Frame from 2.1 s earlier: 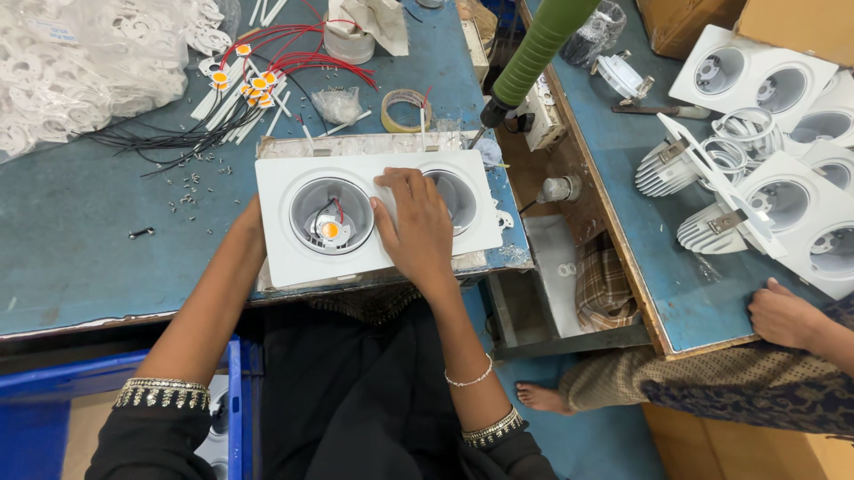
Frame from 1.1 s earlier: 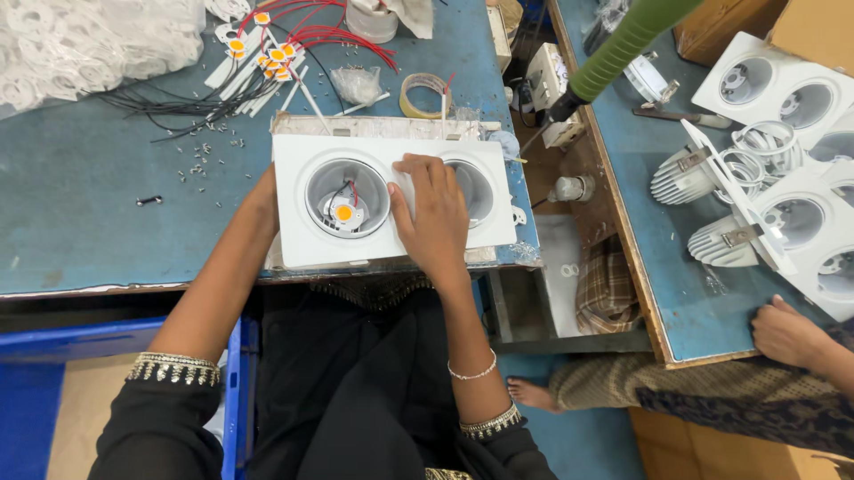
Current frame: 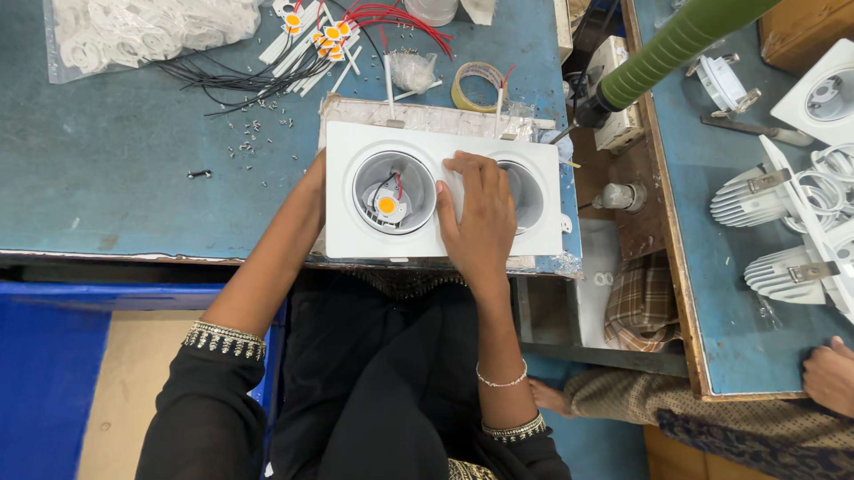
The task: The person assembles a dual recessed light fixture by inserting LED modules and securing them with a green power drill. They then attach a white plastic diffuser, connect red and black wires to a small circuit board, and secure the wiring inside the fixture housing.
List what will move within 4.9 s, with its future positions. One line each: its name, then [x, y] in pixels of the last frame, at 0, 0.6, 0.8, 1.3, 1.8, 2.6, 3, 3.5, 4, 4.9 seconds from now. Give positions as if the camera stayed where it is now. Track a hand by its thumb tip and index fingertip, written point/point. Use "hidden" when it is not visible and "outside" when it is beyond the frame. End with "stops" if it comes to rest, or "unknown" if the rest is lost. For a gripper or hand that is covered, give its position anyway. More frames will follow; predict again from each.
left hand: [376, 137]/[394, 141] [381, 130]/[403, 144] [384, 130]/[407, 147] [384, 123]/[410, 148] [365, 148]/[366, 127] [371, 160]/[366, 130] [370, 162]/[365, 132] [371, 162]/[365, 132] [371, 162]/[365, 133] [388, 174]/[368, 150]
right hand: [439, 185]/[448, 167] [437, 184]/[446, 165] [436, 181]/[445, 164] [436, 179]/[446, 161] [421, 109]/[428, 123] [400, 116]/[398, 126] [398, 118]/[390, 119] [410, 131]/[395, 128] [394, 130]/[394, 142] [392, 112]/[396, 119]

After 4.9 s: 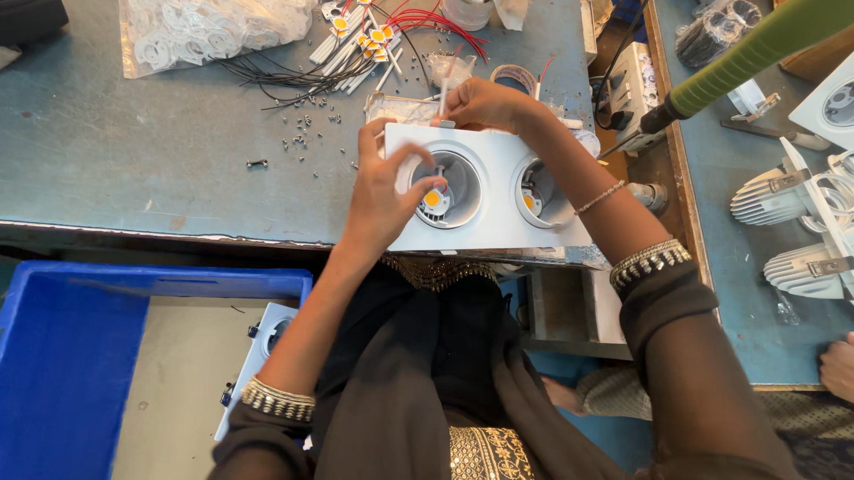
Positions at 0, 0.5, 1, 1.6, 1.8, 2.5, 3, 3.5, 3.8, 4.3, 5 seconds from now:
left hand: [439, 180]/[421, 156] [422, 173]/[415, 158] [422, 173]/[424, 163] [427, 162]/[431, 151] [431, 172]/[435, 157] [425, 164]/[430, 159] [419, 174]/[425, 166] [422, 176]/[427, 165] [423, 182]/[426, 169] [427, 169]/[430, 163] [440, 191]/[428, 180]
right hand: [438, 118]/[440, 124] [466, 131]/[478, 138] [456, 173]/[473, 131] [462, 131]/[463, 119] [470, 73]/[466, 81] [456, 72]/[458, 74] [444, 58]/[449, 66] [437, 66]/[444, 71] [434, 66]/[441, 71] [439, 68]/[449, 74] [440, 79]/[451, 83]

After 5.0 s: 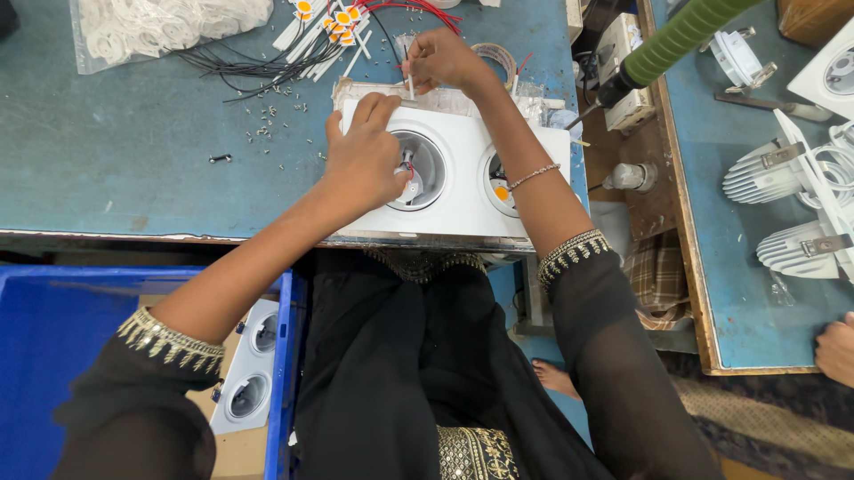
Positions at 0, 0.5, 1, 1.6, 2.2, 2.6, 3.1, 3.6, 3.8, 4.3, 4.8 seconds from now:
white dual recessed light fixture: [463, 175] [460, 177] [461, 174] [459, 173] [461, 175] [465, 179] [462, 207] [467, 223] [472, 198] stops
left hand: [402, 182]/[388, 171] [405, 177]/[395, 154] [404, 170]/[395, 145] [381, 167]/[384, 174] [375, 115]/[392, 123] [348, 140]/[371, 133] [403, 156]/[415, 166] [388, 177]/[404, 181] [397, 154]/[415, 155] [402, 143]/[422, 150] [366, 128]/[377, 127]
right hand: [401, 65]/[413, 69] [404, 62]/[410, 67] [422, 78]/[420, 70] [415, 74]/[418, 75] [428, 69]/[449, 73] [547, 166]/[558, 164] [544, 181]/[547, 177] [545, 187]/[550, 186] [551, 180]/[556, 184] [560, 177]/[566, 186] [555, 178]/[576, 171]

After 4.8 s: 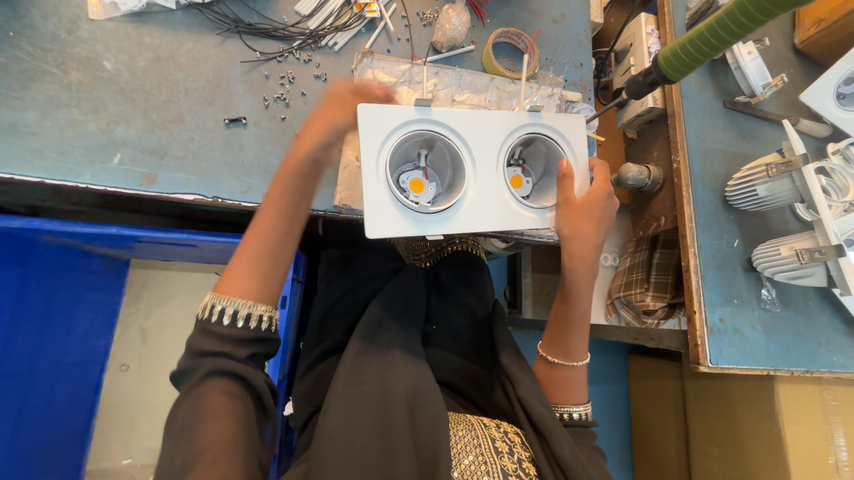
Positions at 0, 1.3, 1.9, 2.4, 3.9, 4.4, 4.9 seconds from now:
small black wire clamp with screws: [235, 120] [235, 120] [235, 120] [208, 94] [224, 100] [232, 95] [436, 119]
left hand: [376, 87]/[386, 88] [396, 143]/[415, 84] [297, 79]/[291, 65] [237, 108]/[221, 89] [243, 108]/[243, 99] [237, 97]/[239, 92] [433, 123]/[434, 114]
right hand: [564, 161]/[585, 157] [428, 180]/[429, 178] [428, 182]/[429, 182] [430, 172]/[430, 171] [429, 169]/[432, 168] [430, 166]/[433, 165] [451, 151]/[461, 124]

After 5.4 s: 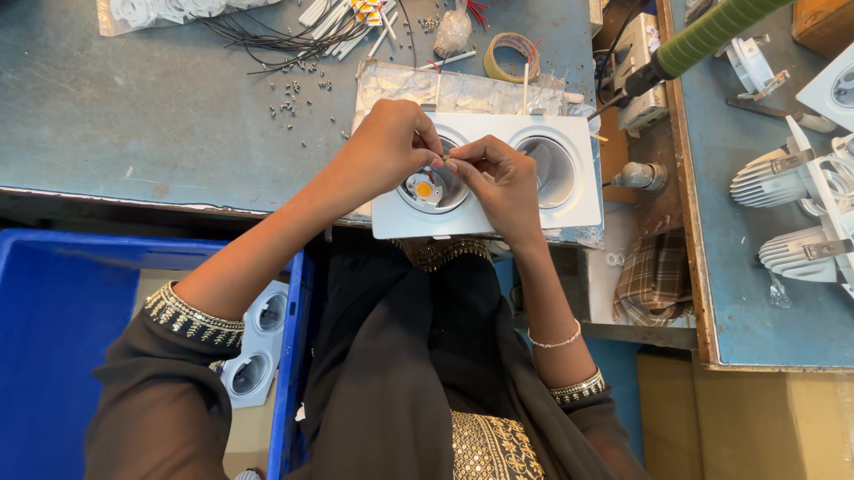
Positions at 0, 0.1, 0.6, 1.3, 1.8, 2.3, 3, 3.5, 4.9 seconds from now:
green power drill: [714, 31] [714, 31] [714, 31] [829, 127] [778, 148] [600, 58] [571, 51] [529, 47] [560, 49]
small black wire clamp with screws: [443, 160] [444, 160] [433, 164] [430, 163] [433, 168] [435, 170] [434, 169] [435, 171] [424, 170]
left hand: [437, 163]/[436, 154] [434, 163]/[432, 156] [416, 164]/[420, 152] [412, 162]/[420, 154] [419, 157]/[421, 152] [421, 160]/[423, 156] [426, 152]/[425, 153] [426, 157]/[426, 157] [405, 166]/[413, 171]
right hand: [450, 163]/[453, 155] [450, 164]/[452, 153] [664, 83]/[684, 63] outside/[842, 90] outside/[775, 91] [696, 73]/[574, 39] [655, 58]/[543, 42] [618, 32]/[513, 29] [656, 40]/[543, 20]

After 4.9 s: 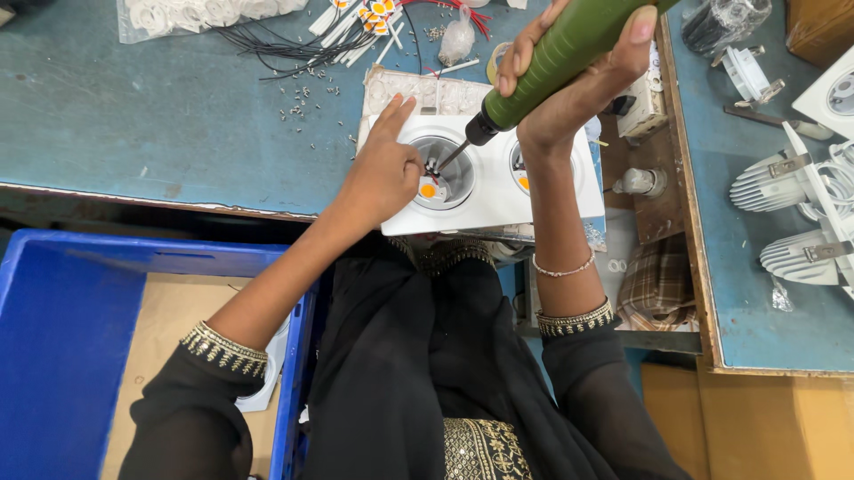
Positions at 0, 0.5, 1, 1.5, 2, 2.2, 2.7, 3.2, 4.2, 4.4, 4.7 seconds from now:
green power drill: [567, 51] [559, 43] [540, 44] [507, 46] [482, 41] [513, 35] [521, 38] [519, 36] [513, 36] stops
right hand: [660, 43]/[550, 25] [649, 37]/[537, 31] [620, 33]/[518, 31] [571, 23]/[485, 37] outside/[477, 14] outside/[504, 5] outside/[511, 8] outside/[506, 14] outside/[498, 11] outside/[497, 8] outside/[492, 16]

